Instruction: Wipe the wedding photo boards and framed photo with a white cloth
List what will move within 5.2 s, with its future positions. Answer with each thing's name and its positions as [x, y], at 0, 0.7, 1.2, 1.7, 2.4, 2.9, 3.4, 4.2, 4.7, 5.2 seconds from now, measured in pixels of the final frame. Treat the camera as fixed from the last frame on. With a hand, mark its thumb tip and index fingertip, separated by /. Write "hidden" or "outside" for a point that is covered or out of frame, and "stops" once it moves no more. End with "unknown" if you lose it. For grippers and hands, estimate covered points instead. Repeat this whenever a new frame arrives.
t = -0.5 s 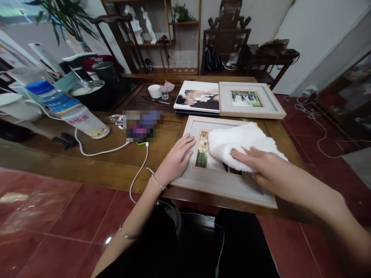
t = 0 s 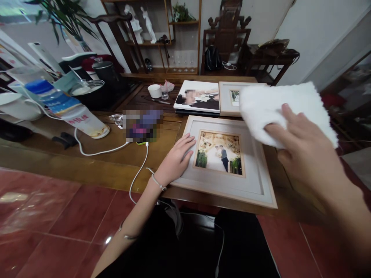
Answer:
white fluffy cloth: [287, 114] [263, 159] [256, 144] [278, 186] [256, 138] [250, 155] [240, 161] [235, 142] [232, 150] [229, 161]
right hand: [285, 144]/[260, 131] [266, 183]/[235, 175] [259, 163]/[236, 157] [276, 208]/[240, 202] [255, 157]/[235, 153] [259, 178]/[230, 171] [246, 188]/[216, 179] [239, 166]/[214, 157] [240, 173]/[213, 163] [236, 188]/[203, 178]

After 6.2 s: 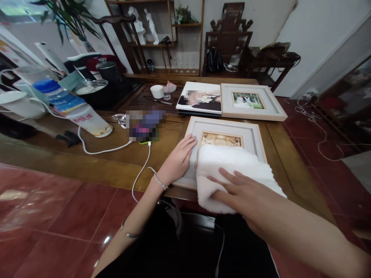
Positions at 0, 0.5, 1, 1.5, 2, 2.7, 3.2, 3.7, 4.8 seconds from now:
white fluffy cloth: [237, 176] [231, 132] [228, 164] [210, 126] [258, 127] [250, 126] [266, 187] [257, 128] [271, 141]
left hand: [192, 150]/[201, 142] [194, 146]/[198, 132] [197, 150]/[201, 139] [196, 151]/[202, 143] [195, 151]/[202, 143] [191, 150]/[203, 142] [190, 150]/[202, 142] [190, 151]/[203, 142] [197, 151]/[207, 145]
right hand: [244, 208]/[207, 197] [229, 153]/[209, 142] [243, 188]/[209, 183] [219, 140]/[196, 135] [269, 138]/[245, 127] [258, 137]/[233, 132] [282, 215]/[236, 197] [258, 144]/[237, 134] [264, 158]/[244, 150]

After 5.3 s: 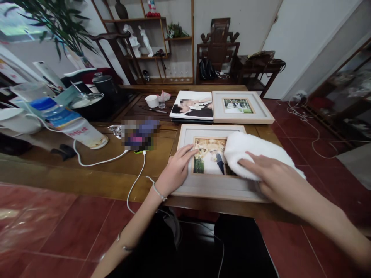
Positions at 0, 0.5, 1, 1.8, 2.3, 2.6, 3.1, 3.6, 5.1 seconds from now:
white fluffy cloth: [260, 156] [257, 162] [247, 141] [240, 149] [241, 170] [231, 165] [227, 147] [224, 157] [222, 135]
right hand: [266, 177]/[238, 162] [255, 186]/[228, 173] [248, 159]/[228, 147] [246, 167]/[222, 159] [245, 198]/[214, 185] [242, 189]/[210, 179] [229, 171]/[206, 161] [235, 177]/[207, 167] [223, 151]/[204, 146]

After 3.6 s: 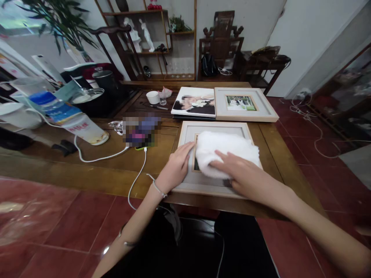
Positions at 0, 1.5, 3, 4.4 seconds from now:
white fluffy cloth: [227, 154] [224, 132] [221, 167] [257, 121]
right hand: [237, 175]/[209, 164] [225, 149]/[206, 143] [237, 193]/[205, 188] [254, 136]/[239, 133]

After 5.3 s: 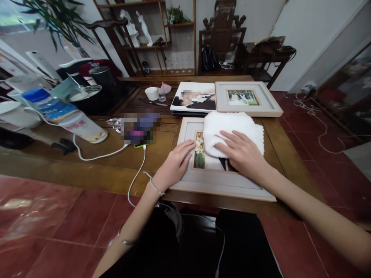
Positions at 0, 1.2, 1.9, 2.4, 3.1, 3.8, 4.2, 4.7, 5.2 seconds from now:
white fluffy cloth: [233, 134] [223, 129] [227, 143] [231, 131] [214, 128] [221, 128] [209, 130] [225, 161] [240, 120]
left hand: [192, 154]/[198, 145] [191, 154]/[199, 145] [190, 153]/[199, 145] [190, 153]/[198, 144] [190, 152]/[198, 148] [191, 152]/[196, 138] [187, 149]/[188, 130] [193, 155]/[197, 142] [191, 154]/[198, 144]
right hand: [232, 150]/[214, 145] [219, 146]/[203, 138] [227, 165]/[207, 159] [229, 150]/[210, 143] [208, 145]/[196, 139] [218, 144]/[203, 137] [194, 144]/[187, 138] [231, 183]/[205, 176] [231, 134]/[219, 130]

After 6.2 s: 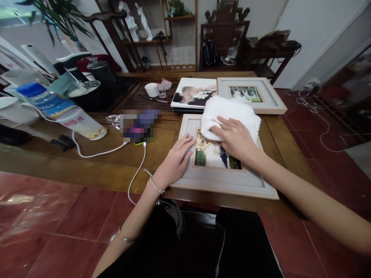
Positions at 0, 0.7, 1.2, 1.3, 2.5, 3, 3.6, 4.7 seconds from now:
white fluffy cloth: [231, 120] [243, 163] [231, 120] [230, 117] [225, 124] [225, 122] [228, 136] [239, 153]
right hand: [226, 136]/[210, 129] [252, 189]/[222, 184] [227, 136]/[212, 129] [224, 133]/[211, 125] [223, 141]/[208, 136] [222, 140]/[206, 136] [229, 156]/[209, 148] [250, 170]/[234, 177]

